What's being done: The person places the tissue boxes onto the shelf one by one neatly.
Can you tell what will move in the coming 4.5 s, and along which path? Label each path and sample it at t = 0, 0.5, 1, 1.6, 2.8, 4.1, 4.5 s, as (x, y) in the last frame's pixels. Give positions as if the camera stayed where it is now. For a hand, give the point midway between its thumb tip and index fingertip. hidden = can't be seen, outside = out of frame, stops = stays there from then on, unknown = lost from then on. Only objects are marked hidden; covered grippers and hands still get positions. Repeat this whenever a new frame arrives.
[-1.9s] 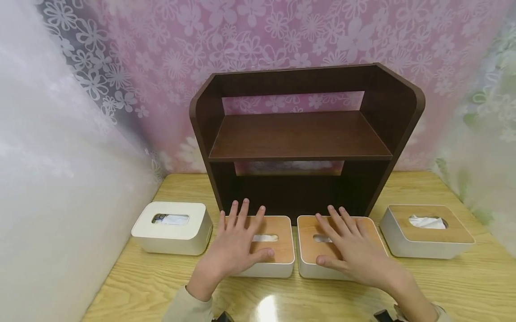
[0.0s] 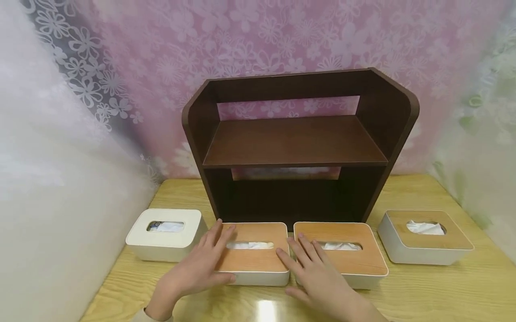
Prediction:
white tissue box with wooden lid: (252, 252) (252, 252) (252, 253) (252, 251) (251, 229) (252, 217) (252, 212)
left hand: (240, 250) (236, 247) (237, 248) (238, 247) (239, 230) (226, 220) (234, 228)
right hand: (286, 269) (283, 263) (281, 256) (280, 252) (279, 234) (285, 218) (287, 213)

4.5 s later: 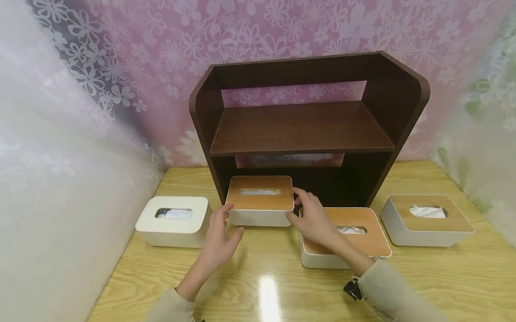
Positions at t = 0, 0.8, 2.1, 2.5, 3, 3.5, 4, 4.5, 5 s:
white tissue box with wooden lid: (260, 200) (261, 190) (261, 181) stops
left hand: (242, 215) (248, 203) (250, 195) (250, 194) (250, 195) (250, 197) (257, 203) (283, 216) (305, 232)
right hand: (294, 201) (293, 193) (294, 183) (294, 183) (294, 184) (294, 183) (301, 184) (328, 201) (356, 219)

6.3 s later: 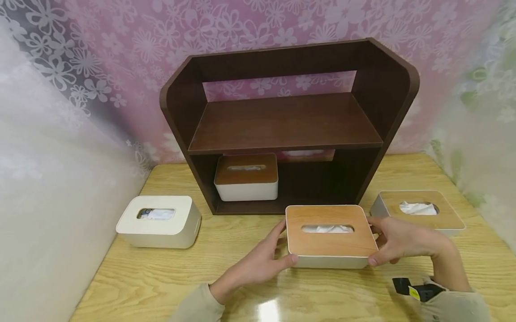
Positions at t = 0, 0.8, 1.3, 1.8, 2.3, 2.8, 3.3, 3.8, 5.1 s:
white tissue box with wooden lid: (331, 235) (326, 227) (322, 219) (321, 217) (320, 210) (318, 202) (318, 195) (317, 190) (314, 177)
left hand: (297, 234) (292, 229) (289, 220) (289, 221) (290, 215) (289, 210) (288, 204) (291, 203) (292, 195)
right hand: (366, 242) (358, 231) (356, 222) (356, 221) (356, 215) (358, 208) (357, 203) (360, 197) (349, 191)

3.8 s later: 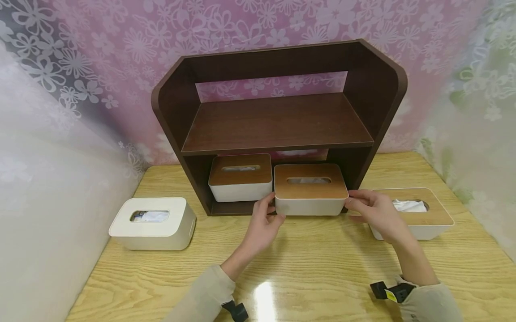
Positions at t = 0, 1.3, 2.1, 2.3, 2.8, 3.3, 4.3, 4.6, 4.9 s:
white tissue box with wooden lid: (310, 190) (307, 176) stops
left hand: (285, 202) (286, 195) (287, 199) (290, 201) (281, 210) (228, 218) (135, 221) (127, 223) (128, 225)
right hand: (352, 195) (342, 190) (341, 191) (340, 193) (324, 202) (273, 215) (198, 232) (189, 238) (184, 240)

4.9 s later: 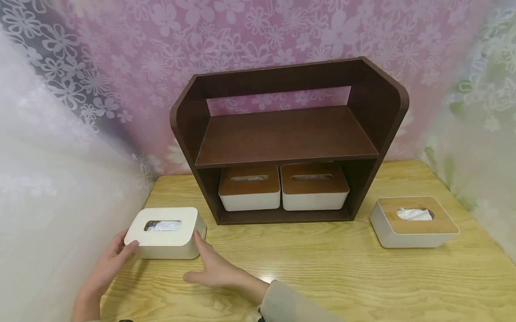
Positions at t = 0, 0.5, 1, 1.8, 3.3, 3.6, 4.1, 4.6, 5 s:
all-white tissue box: (165, 233) (165, 233) (162, 233) (180, 229) (227, 176) (236, 166) (236, 159) (237, 152) (236, 148)
left hand: (141, 233) (143, 232) (141, 235) (154, 242) (190, 206) (199, 192) (201, 192) (204, 185) (204, 180)
right hand: (195, 249) (195, 240) (195, 242) (224, 232) (287, 190) (293, 181) (292, 172) (291, 167) (292, 160)

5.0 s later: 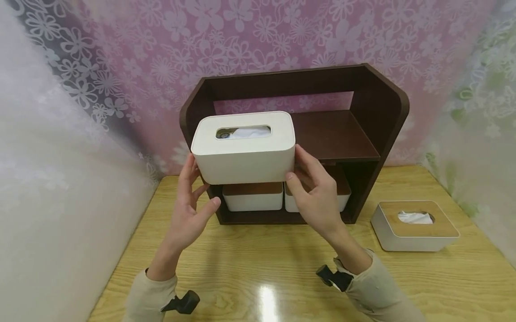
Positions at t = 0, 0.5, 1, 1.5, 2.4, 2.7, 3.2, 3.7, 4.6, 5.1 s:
all-white tissue box: (244, 148) (245, 145) (245, 139) (244, 135) (244, 128) (245, 126) (246, 122) stops
left hand: (212, 178) (211, 171) (213, 162) (215, 155) (218, 145) (220, 140) (223, 137) (224, 136) (279, 174) (321, 198)
right hand: (296, 160) (297, 154) (296, 148) (295, 142) (291, 134) (290, 131) (288, 128) (290, 127) (333, 149) (386, 163)

